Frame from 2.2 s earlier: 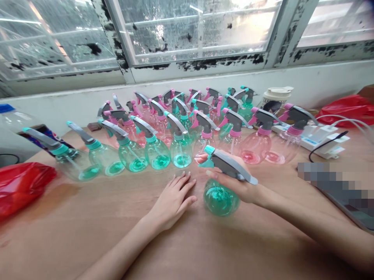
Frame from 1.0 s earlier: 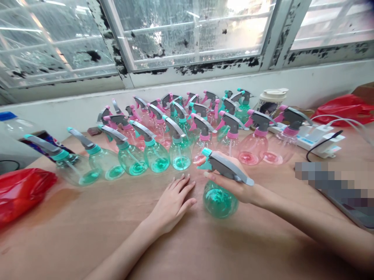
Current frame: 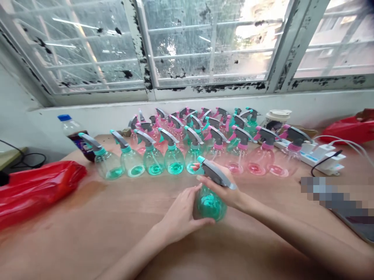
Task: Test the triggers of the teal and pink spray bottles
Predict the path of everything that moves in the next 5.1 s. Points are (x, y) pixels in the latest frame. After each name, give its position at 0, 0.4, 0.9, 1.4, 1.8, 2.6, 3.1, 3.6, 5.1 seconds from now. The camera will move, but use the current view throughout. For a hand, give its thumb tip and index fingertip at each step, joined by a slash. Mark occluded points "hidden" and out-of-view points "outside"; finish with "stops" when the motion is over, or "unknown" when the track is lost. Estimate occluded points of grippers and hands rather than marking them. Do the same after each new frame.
teal spray bottle with grey trigger head: (212, 197) (142, 219) (69, 175) (90, 167) (86, 163) stops
pale teal spray bottle with grey trigger head: (108, 163) (108, 163) (108, 163) (108, 163) (108, 163) (110, 166) (102, 184) (235, 210) hidden
left hand: (214, 224)/(206, 188) (149, 231)/(141, 203) (66, 179)/(57, 169) (92, 171)/(86, 163) outside (110, 160)/(101, 154) (101, 172)/(96, 173) (244, 204)/(239, 196) (219, 210)/(217, 189)
right hand: (199, 179)/(196, 171) (100, 225)/(113, 190) (149, 227)/(151, 214) (169, 226)/(171, 218) (172, 215)/(169, 199) (177, 219)/(175, 213) (195, 222)/(192, 219) (234, 207)/(227, 172) unknown

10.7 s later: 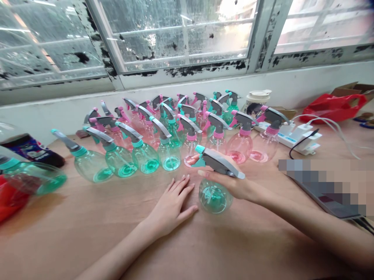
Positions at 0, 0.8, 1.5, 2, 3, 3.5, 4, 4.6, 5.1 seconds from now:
pale teal spray bottle with grey trigger head: (216, 189) (216, 189) (216, 190) (218, 191) (138, 219) (56, 232) (55, 187) (66, 175) (67, 171)
pale teal spray bottle with grey trigger head: (92, 163) (92, 163) (92, 163) (92, 163) (92, 163) (92, 163) (92, 163) (92, 163) (90, 179)
left hand: (196, 208)/(196, 186) (196, 208)/(195, 185) (196, 208)/(195, 185) (197, 207)/(197, 186) (151, 238)/(142, 198) (55, 241)/(49, 219) (52, 194)/(39, 184) (61, 182)/(48, 174) (32, 220)/(36, 206)
right hand: (200, 174)/(195, 166) (206, 174)/(193, 164) (209, 178)/(194, 169) (210, 179)/(200, 174) (94, 218)/(114, 192) outside/(2, 202) (72, 199)/(79, 183) (59, 165)/(75, 146) (58, 161)/(75, 160)

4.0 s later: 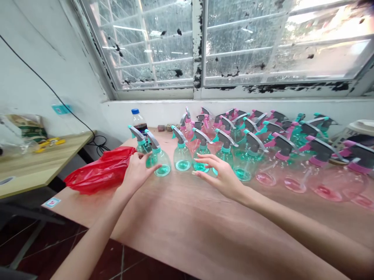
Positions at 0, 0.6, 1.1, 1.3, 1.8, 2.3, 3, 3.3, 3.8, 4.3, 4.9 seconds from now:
pale teal spray bottle with grey trigger head: (158, 159) (162, 152) (163, 150) stops
pale teal spray bottle with grey trigger head: (182, 154) (182, 154) (181, 161) (182, 174) (234, 212) (303, 223) (317, 216) (311, 207) (310, 207) (311, 209) (314, 210)
left hand: (162, 163)/(152, 154) (164, 157)/(154, 149) (159, 177)/(154, 169) (173, 189)/(166, 174) (246, 234)/(233, 197) (331, 258)/(303, 205) (272, 222)/(266, 195) stops
right hand: (196, 172)/(194, 162) (180, 145)/(185, 134) (177, 142)/(181, 144) (177, 155)/(183, 156) (248, 214)/(241, 194) (313, 208)/(304, 186) (323, 190)/(328, 197) (313, 187)/(305, 177) (309, 188)/(300, 172) (309, 186)/(306, 177) (310, 186)/(306, 178)

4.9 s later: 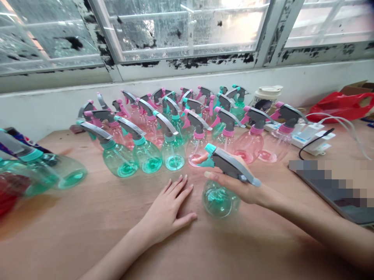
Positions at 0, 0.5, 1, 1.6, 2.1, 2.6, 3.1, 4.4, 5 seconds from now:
right hand: (205, 175)/(202, 167) (206, 177)/(198, 160) (207, 176)/(198, 161) (206, 174)/(212, 176) (207, 178)/(201, 163) (207, 178)/(200, 161) (206, 177)/(207, 171) (207, 176)/(199, 159) (209, 172)/(211, 175)

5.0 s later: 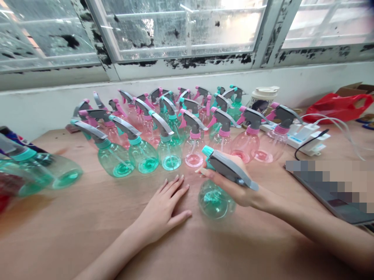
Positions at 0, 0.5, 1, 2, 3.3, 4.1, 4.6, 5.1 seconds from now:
pale teal spray bottle with grey trigger head: (217, 194) (217, 194) (217, 194) (83, 212) (84, 162) stops
teal spray bottle with grey trigger head: (115, 157) (115, 157) (115, 157) (115, 157) (107, 182) (198, 206) (211, 200) (207, 191)
left hand: (191, 213)/(190, 187) (190, 213)/(191, 187) (191, 213)/(190, 187) (78, 223)/(72, 201) (86, 200)/(78, 181) (206, 238)/(194, 190) (203, 228)/(196, 184) (188, 209)/(186, 186)
right hand: (204, 172)/(205, 176) (201, 176)/(195, 164) (202, 177)/(194, 163) outside/(26, 185) (72, 159)/(98, 157) (199, 226)/(185, 170) (197, 181)/(191, 172) (188, 172)/(187, 166)

